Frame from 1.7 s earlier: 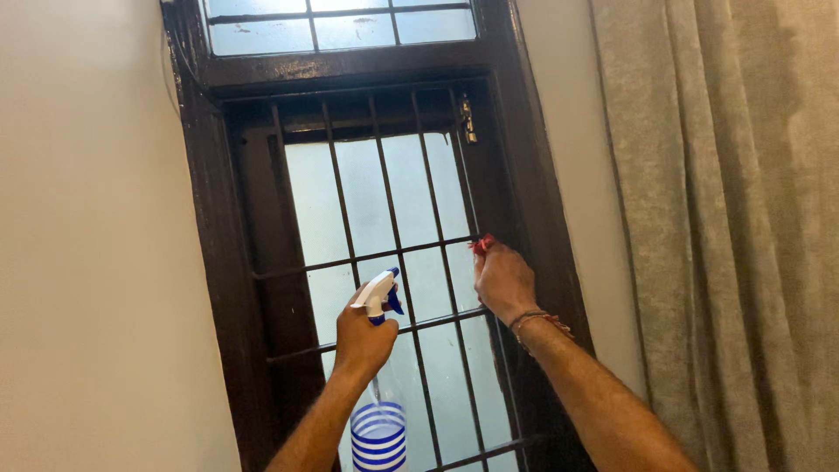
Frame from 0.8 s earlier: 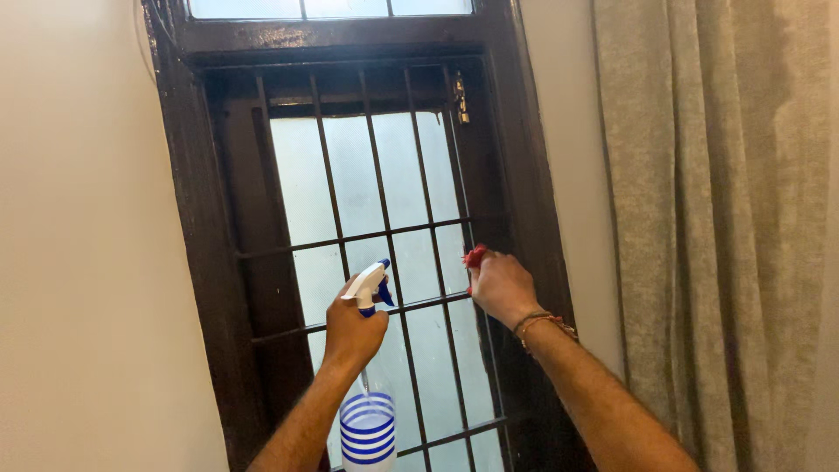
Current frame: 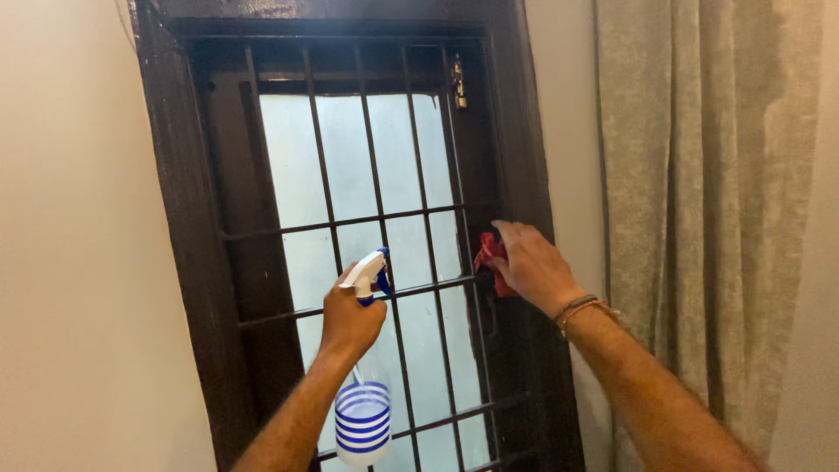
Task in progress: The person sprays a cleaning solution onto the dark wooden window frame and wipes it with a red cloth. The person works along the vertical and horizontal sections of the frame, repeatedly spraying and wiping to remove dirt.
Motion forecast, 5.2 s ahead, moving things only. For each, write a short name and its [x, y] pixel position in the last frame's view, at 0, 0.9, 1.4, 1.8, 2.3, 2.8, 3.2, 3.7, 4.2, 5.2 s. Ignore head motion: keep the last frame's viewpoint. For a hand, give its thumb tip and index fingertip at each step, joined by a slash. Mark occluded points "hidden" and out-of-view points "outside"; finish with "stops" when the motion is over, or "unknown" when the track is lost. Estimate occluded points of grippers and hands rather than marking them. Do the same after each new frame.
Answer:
blue-striped spray bottle: [363, 363] [367, 366] [368, 368] [369, 371] [372, 373] [366, 370] [355, 357] [351, 353] [350, 360] [324, 376]
red cloth: [496, 261] [480, 268] [479, 276] [472, 279] [450, 284] [438, 240] [424, 225] [425, 235] [424, 248] [423, 263]
left hand: [373, 303]/[378, 266] [378, 309]/[384, 272] [381, 308]/[387, 272] [382, 313]/[385, 273] [385, 315]/[387, 275] [377, 313]/[377, 274] [363, 300]/[364, 260] [360, 297]/[361, 258] [357, 302]/[358, 265] [328, 312]/[329, 277]
right hand: [489, 256]/[497, 229] [489, 278]/[490, 271] [484, 289]/[484, 267] [480, 291]/[475, 268] [451, 292]/[449, 273] [445, 223]/[446, 224] [424, 219]/[423, 226] [426, 230]/[423, 240] [423, 249]/[433, 253] [425, 272]/[437, 262]

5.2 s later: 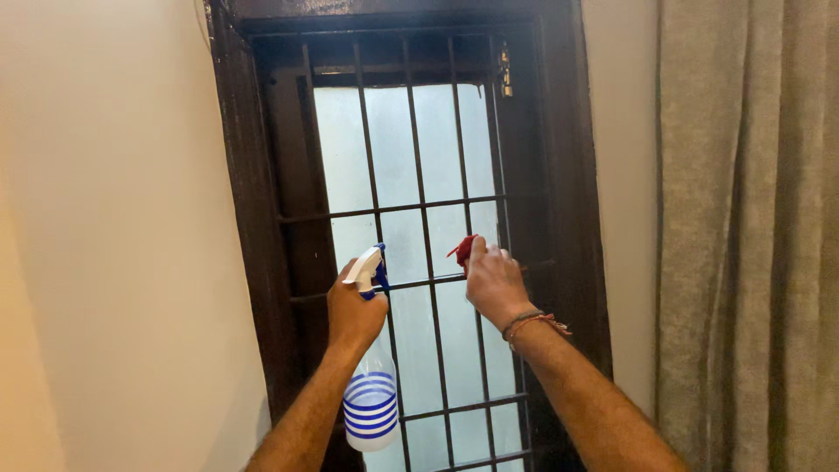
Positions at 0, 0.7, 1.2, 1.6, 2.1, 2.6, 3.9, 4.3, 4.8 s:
blue-striped spray bottle: [370, 351] [363, 346] [357, 332] [361, 331] [358, 337] [361, 342] [330, 367] [327, 366] [312, 346]
red cloth: [465, 250] [442, 222] [423, 214] [424, 217] [420, 220] [425, 238] [425, 258] [412, 247] [373, 226]
left hand: [374, 292]/[376, 259] [364, 289]/[365, 255] [359, 274]/[354, 238] [363, 273]/[360, 237] [361, 281]/[356, 245] [361, 288]/[358, 254] [336, 304]/[335, 265] [335, 303]/[332, 263] [318, 287]/[313, 248]
right hand: [467, 259]/[479, 250] [439, 222]/[453, 224] [417, 217]/[431, 222] [421, 212]/[423, 217] [419, 220]/[425, 223] [422, 239]/[435, 238] [428, 264]/[434, 263] [408, 249]/[418, 239] [370, 218]/[381, 218]

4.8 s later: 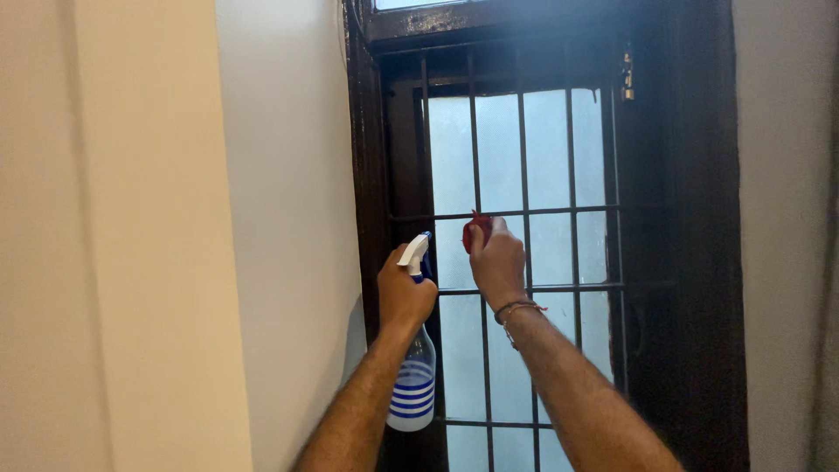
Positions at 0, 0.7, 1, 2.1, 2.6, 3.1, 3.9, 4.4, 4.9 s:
blue-striped spray bottle: [413, 337] [403, 345] [400, 350] [395, 366] [393, 364] [384, 356] [385, 364] [389, 373] [380, 374]
red cloth: [476, 232] [474, 241] [475, 246] [475, 270] [446, 249] [427, 233] [428, 257] [431, 264] [403, 248]
left hand: [423, 284]/[420, 248] [410, 291]/[406, 255] [406, 296]/[402, 262] [402, 309]/[401, 277] [399, 303]/[395, 272] [388, 292]/[380, 260] [387, 305]/[381, 275] [392, 307]/[386, 278] [384, 304]/[378, 271]
right hand: [474, 224]/[484, 225] [475, 238]/[483, 237] [474, 245]/[485, 249] [479, 280]/[490, 276] [447, 247]/[457, 245] [425, 228]/[433, 236] [427, 258]/[440, 263] [430, 271]/[445, 270] [402, 244]/[414, 234]

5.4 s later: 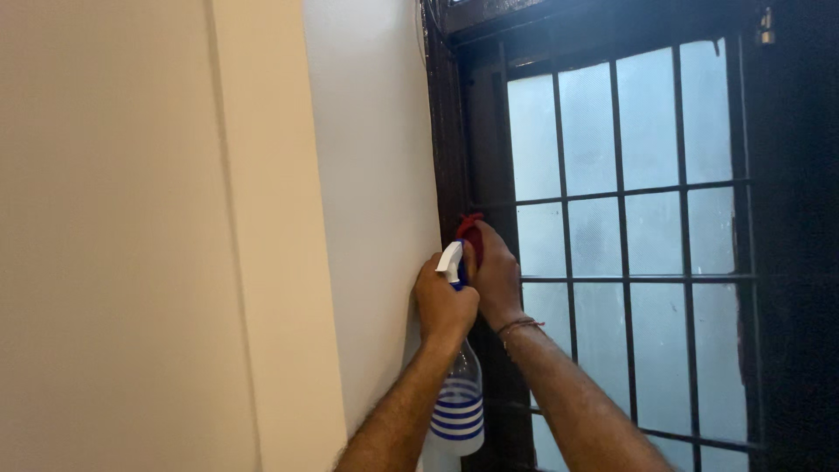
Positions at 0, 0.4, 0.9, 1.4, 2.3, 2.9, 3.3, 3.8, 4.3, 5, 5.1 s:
blue-striped spray bottle: [456, 353] [459, 355] [450, 335] [452, 329] [451, 315] [449, 315] [443, 299] [434, 266] [432, 245] [434, 275] [438, 282]
red cloth: [469, 236] [475, 244] [482, 234] [489, 220] [484, 206] [477, 205] [477, 186] [473, 162] [468, 137] [473, 169] [475, 174]
left hand: [462, 287]/[457, 259] [462, 288]/[458, 254] [453, 265]/[448, 229] [456, 260]/[452, 234] [457, 246]/[448, 212] [458, 246]/[449, 212] [451, 228]/[443, 190] [451, 186]/[438, 164] [448, 175]/[442, 165] [446, 203]/[441, 173] [449, 209]/[444, 177]
right hand: [469, 242]/[480, 224] [477, 260]/[478, 235] [477, 248]/[465, 219] [476, 243]/[463, 219] [472, 227]/[458, 195] [453, 221]/[455, 180] [456, 201]/[454, 163] [459, 177]/[452, 139] [452, 152]/[447, 114] [459, 188]/[450, 150] [461, 194]/[453, 156]

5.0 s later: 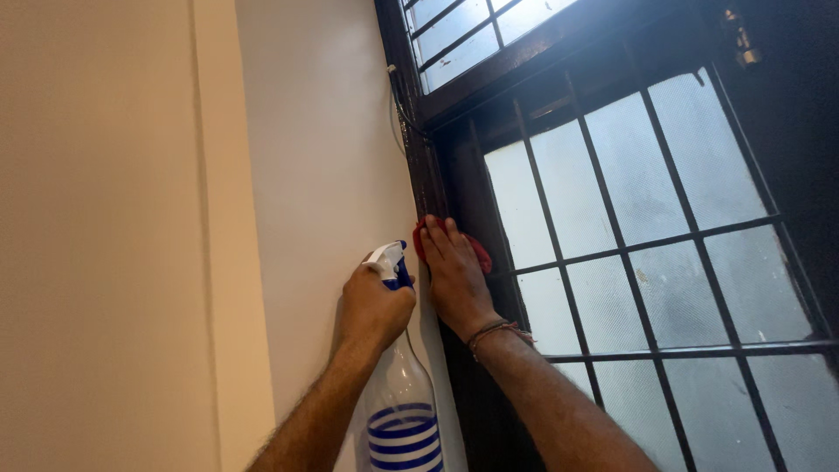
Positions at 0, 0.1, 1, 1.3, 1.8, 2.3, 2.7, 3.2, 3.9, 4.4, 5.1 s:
blue-striped spray bottle: [399, 370] [402, 379] [421, 464] outside outside outside outside outside outside outside outside
red cloth: [451, 244] [453, 250] [462, 310] [463, 323] [467, 343] [469, 362] [483, 370] [515, 373] [576, 374] [586, 374] [645, 373]
left hand: [401, 289]/[400, 257] [405, 295]/[404, 261] [422, 373]/[415, 332] [427, 389]/[419, 352] [424, 417]/[413, 373] [428, 442]/[415, 395] [433, 456]/[421, 404] [445, 467]/[434, 420] outside/[478, 439] [518, 471]/[507, 424] outside/[572, 423]
right hand: [439, 265]/[423, 229] [441, 272]/[427, 235] [436, 331]/[434, 292] [441, 346]/[436, 306] [449, 369]/[444, 327] [448, 386]/[443, 347] [473, 397]/[458, 358] [506, 396]/[483, 362] [568, 396]/[540, 357] [584, 405]/[546, 360] [645, 406]/[604, 356]

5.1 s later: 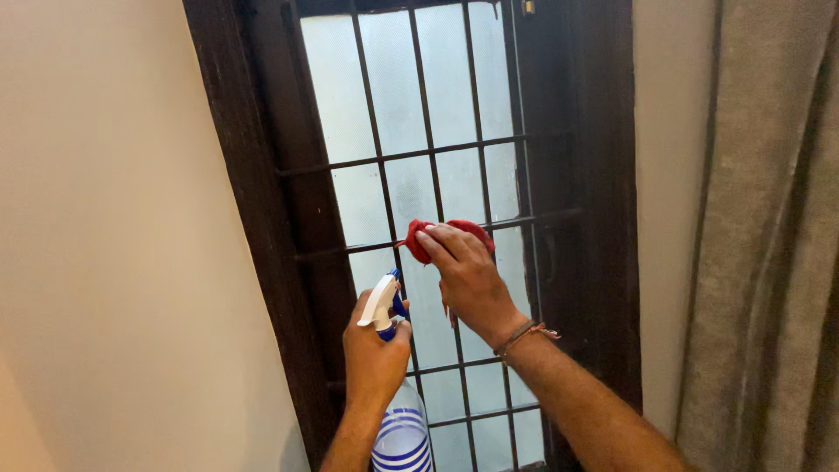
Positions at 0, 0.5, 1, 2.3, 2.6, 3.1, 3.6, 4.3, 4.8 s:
blue-striped spray bottle: [396, 383] [402, 385] [421, 387] [471, 350] [469, 343] [480, 326] [491, 307] [497, 273] [495, 249]
red cloth: [448, 240] [459, 237] [484, 231] [580, 194] [578, 195] [580, 198] [580, 193] [576, 148] [572, 129]
left hand: [404, 322]/[396, 286] [412, 328]/[406, 291] [433, 331]/[427, 292] [484, 310]/[482, 278] [483, 306]/[480, 273] [492, 287]/[490, 252] [505, 258]/[502, 223] [516, 215]/[513, 182] [513, 190]/[512, 156]
right hand: [445, 264]/[423, 230] [452, 259]/[435, 228] [476, 250]/[461, 220] [575, 207]/[568, 174] [574, 218]/[567, 180] [576, 221]/[568, 188] [576, 213]/[568, 183] [572, 164]/[567, 137] [581, 136]/[568, 115]

